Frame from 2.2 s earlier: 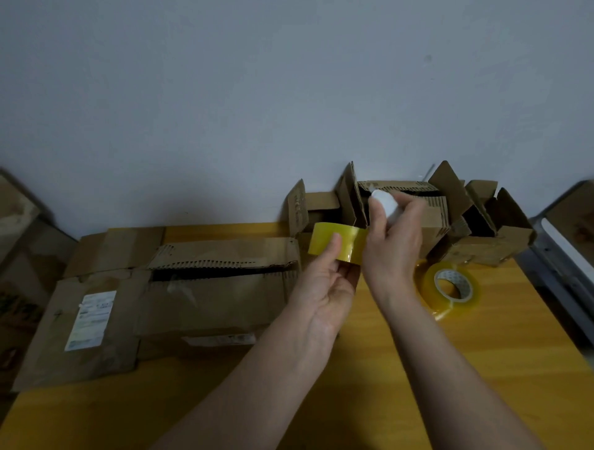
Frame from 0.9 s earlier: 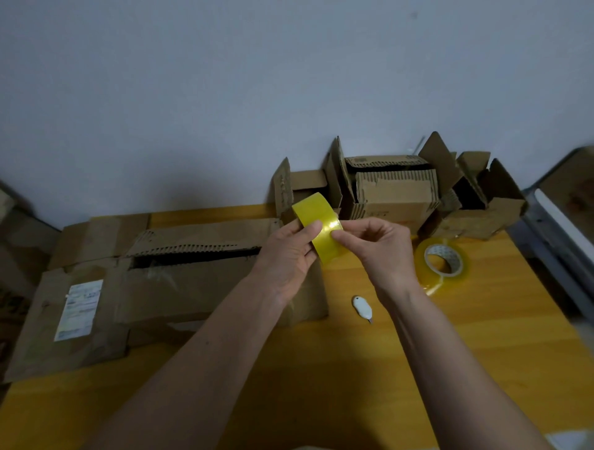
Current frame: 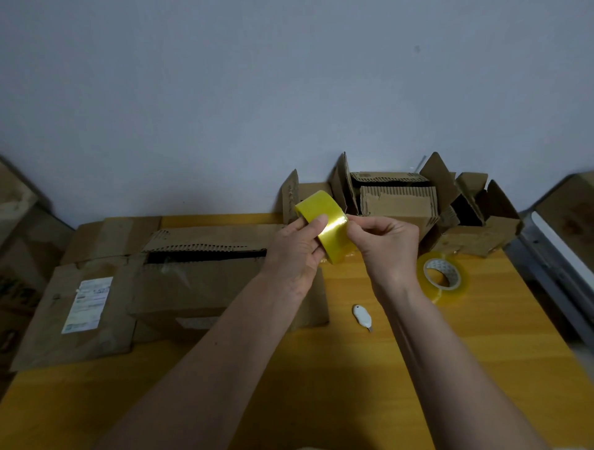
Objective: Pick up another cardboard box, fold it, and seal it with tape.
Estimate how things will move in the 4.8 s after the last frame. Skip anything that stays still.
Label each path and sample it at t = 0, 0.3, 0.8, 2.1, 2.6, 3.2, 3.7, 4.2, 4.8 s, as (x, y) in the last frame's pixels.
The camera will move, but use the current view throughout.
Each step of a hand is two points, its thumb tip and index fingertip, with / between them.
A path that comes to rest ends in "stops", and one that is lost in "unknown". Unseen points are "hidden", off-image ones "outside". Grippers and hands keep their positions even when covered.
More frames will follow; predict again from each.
yellow tape roll with green core: (325, 225) (327, 227) (315, 215) (281, 203) (290, 205) (285, 206) (290, 219) (301, 240) (280, 212)
left hand: (325, 219)/(326, 212) (326, 220)/(329, 214) (316, 210)/(315, 201) (297, 209)/(292, 191) (299, 210)/(297, 193) (289, 203)/(285, 191) (268, 199)/(270, 208) (299, 224)/(293, 219) (234, 201)/(232, 202)
right hand: (343, 224)/(345, 218) (345, 224)/(345, 218) (344, 218)/(346, 208) (314, 207)/(318, 206) (325, 213)/(323, 222) (316, 201)/(326, 194) (315, 204)/(317, 209) (295, 209)/(298, 211) (270, 223)/(277, 206)

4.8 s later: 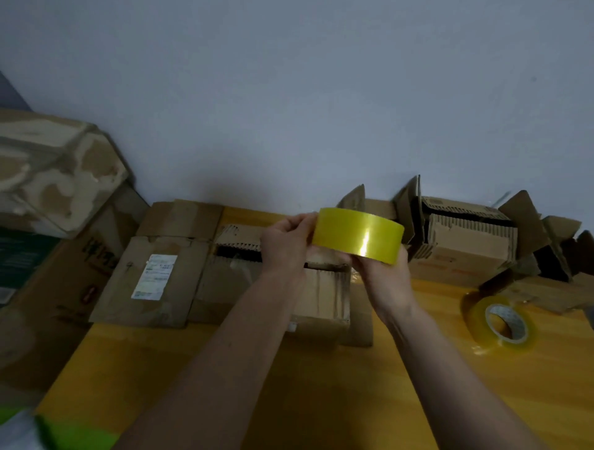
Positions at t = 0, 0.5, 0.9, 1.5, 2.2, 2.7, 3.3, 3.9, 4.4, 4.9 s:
yellow tape roll with green core: (358, 236) (317, 233) (305, 245) (272, 243) (263, 256) (264, 256) (271, 257) (276, 257) (273, 257) (285, 258)
left hand: (315, 217)/(314, 219) (228, 229)/(230, 232) (182, 250)/(183, 252) (186, 242)/(174, 237) (216, 267)/(211, 273) (194, 265)/(199, 268) (218, 254)/(218, 239) (230, 266)/(231, 278) (251, 286)/(231, 244) (252, 286)/(232, 245)
right hand: (346, 244)/(354, 227) (329, 240)/(328, 234) (323, 254)/(330, 230) (289, 245)/(289, 227) (279, 258)/(282, 241) (279, 259)/(279, 241) (283, 257)/(285, 249) (284, 256)/(289, 245) (289, 261)/(289, 249) (302, 262)/(302, 244)

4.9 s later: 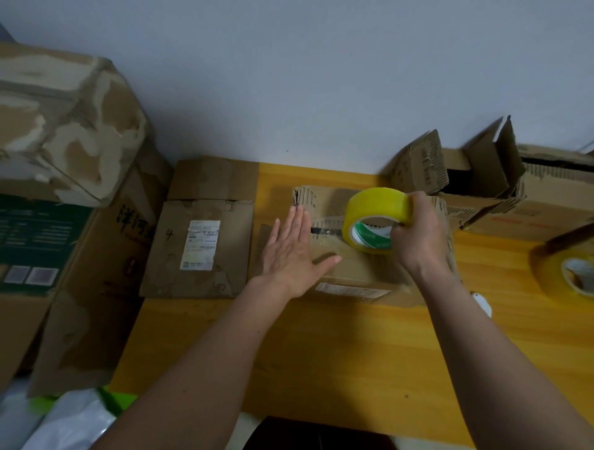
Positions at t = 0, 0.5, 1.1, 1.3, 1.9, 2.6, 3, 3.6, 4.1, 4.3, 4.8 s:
yellow tape roll with green core: (377, 221) (401, 222) (420, 218) (435, 221) (476, 217) (484, 211) (459, 217) (472, 216) (475, 213) (473, 220) (467, 228)
long brown cardboard box: (369, 249) (367, 246) (372, 242) (373, 241) (377, 238) (378, 237) (368, 238) (367, 233) stops
left hand: (339, 254)/(306, 208) (354, 254)/(303, 205) (371, 281)/(328, 202) (373, 278)/(326, 201) (380, 279)/(332, 200) (376, 284)/(335, 199) (365, 282)/(339, 201) (368, 274)/(329, 194) (367, 276)/(331, 195) (366, 277)/(334, 195) (375, 271)/(342, 194)
right hand: (399, 225)/(400, 204) (428, 232)/(427, 188) (446, 231)/(446, 200) (461, 235)/(462, 196) (507, 225)/(520, 182) (494, 212)/(493, 205) (463, 218)/(460, 208) (483, 220)/(489, 201) (496, 224)/(503, 197) (491, 229)/(497, 206) (472, 237)/(482, 220)

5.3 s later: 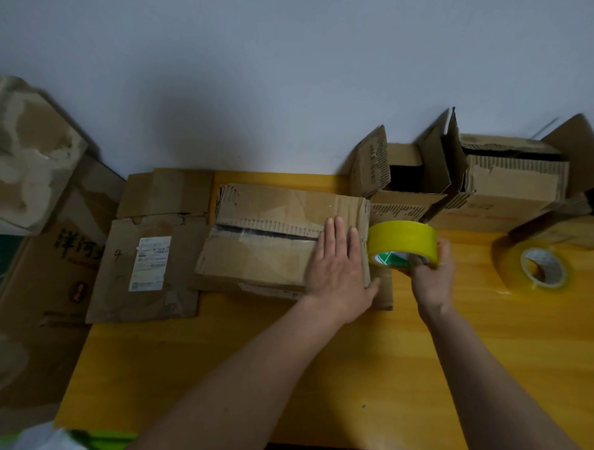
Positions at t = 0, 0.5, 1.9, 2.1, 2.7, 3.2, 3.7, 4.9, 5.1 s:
yellow tape roll with green core: (402, 245) (404, 300) (351, 320) (351, 322) (351, 319) (353, 322) (355, 323) (341, 335) (340, 335)
small white box cutter: (440, 305) (440, 305) (440, 305) (440, 305) (425, 300) (411, 295) (365, 300) (418, 331) (418, 331)
long brown cardboard box: (286, 243) (290, 252) (306, 243) (306, 245) (311, 245) (311, 245) (311, 245) (305, 245) (304, 243)
left hand: (383, 277)/(350, 221) (344, 310)/(368, 258) (304, 298)/(336, 252) (301, 298)/(322, 254) (342, 301)/(324, 295) (339, 300)/(336, 297) (337, 298)/(335, 296) (332, 315)/(333, 318) (338, 323)/(334, 329)
right hand: (407, 255)/(417, 237) (414, 331)/(396, 296) (351, 316)/(347, 304) (352, 319)/(362, 329) (434, 297)/(428, 283) (407, 293)/(403, 283) (354, 293)/(364, 287) (329, 271)/(314, 245) (329, 281)/(312, 246)

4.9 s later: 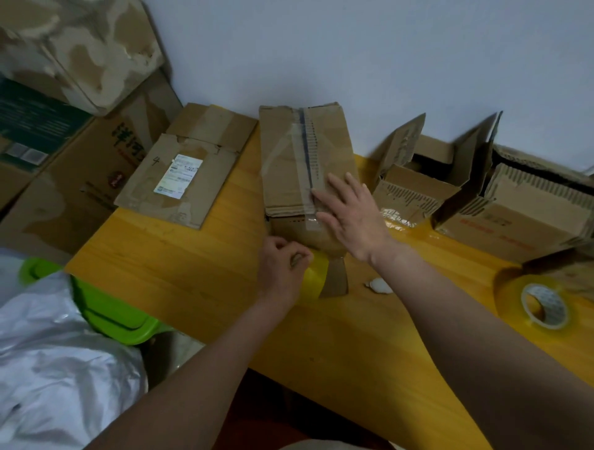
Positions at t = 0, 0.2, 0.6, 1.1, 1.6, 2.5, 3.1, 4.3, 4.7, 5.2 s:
yellow tape roll with green core: (311, 275) (309, 272) (318, 271) (348, 279) (378, 278) (406, 283) (411, 284) hidden (420, 325) (420, 325)
long brown cardboard box: (307, 184) (308, 183) (309, 188) (309, 188) (309, 188) (309, 188) (309, 188) (305, 197) (305, 196) (305, 191)
left hand: (309, 255)/(309, 258) (311, 261)/(306, 264) (318, 257)/(316, 256) (349, 257)/(350, 253) (393, 273)/(387, 235) (414, 267)/(415, 262) (426, 264)/(426, 264) (302, 240)/(304, 217) (302, 228)/(304, 215) (303, 234)/(307, 219)
right hand: (319, 210)/(315, 187) (316, 219)/(313, 189) (342, 223)/(340, 183) (357, 250)/(363, 262) (384, 252)/(398, 259) (424, 254)/(423, 266) (434, 267)/(434, 267) (316, 236)/(328, 201) (331, 231)/(326, 198) (319, 198)/(313, 173)

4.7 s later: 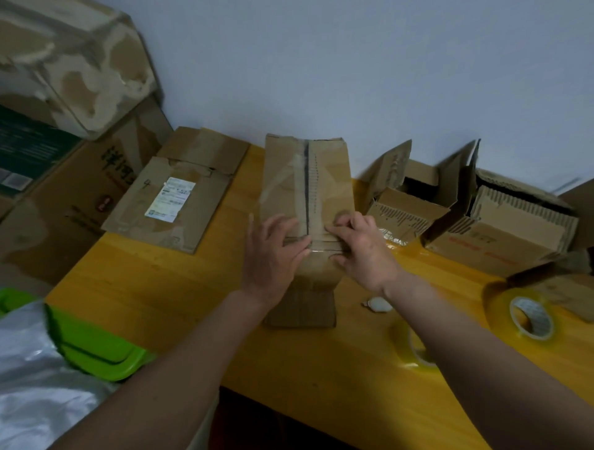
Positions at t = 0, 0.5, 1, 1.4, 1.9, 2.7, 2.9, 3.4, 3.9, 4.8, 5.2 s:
yellow tape roll with green core: (420, 345) (420, 345) (420, 345) (420, 345) (420, 345) (420, 345) (420, 345) (420, 345) (420, 345) (420, 346) (404, 356)
long brown cardboard box: (306, 219) (305, 214) (307, 216) (308, 217) (309, 216) (310, 218) (309, 218) (305, 234) (302, 274) (294, 263) (294, 263)
left hand: (305, 251)/(306, 238) (305, 257)/(309, 242) (306, 259)/(310, 245) (305, 257)/(312, 246) (304, 256)/(313, 246) (303, 268)/(307, 240) (307, 267)/(302, 239) (304, 258)/(303, 245) (297, 308)/(301, 286) (383, 348)/(379, 308) (358, 328)/(379, 316)
right hand: (333, 253)/(327, 221) (320, 220)/(312, 197) (306, 206)/(302, 183) (306, 195)/(303, 173) (299, 160)/(303, 140) (308, 207)/(312, 183) (307, 250)/(305, 224) (312, 258)/(312, 255) (304, 303)/(309, 278) (420, 368)/(423, 346) (405, 383)/(406, 366)

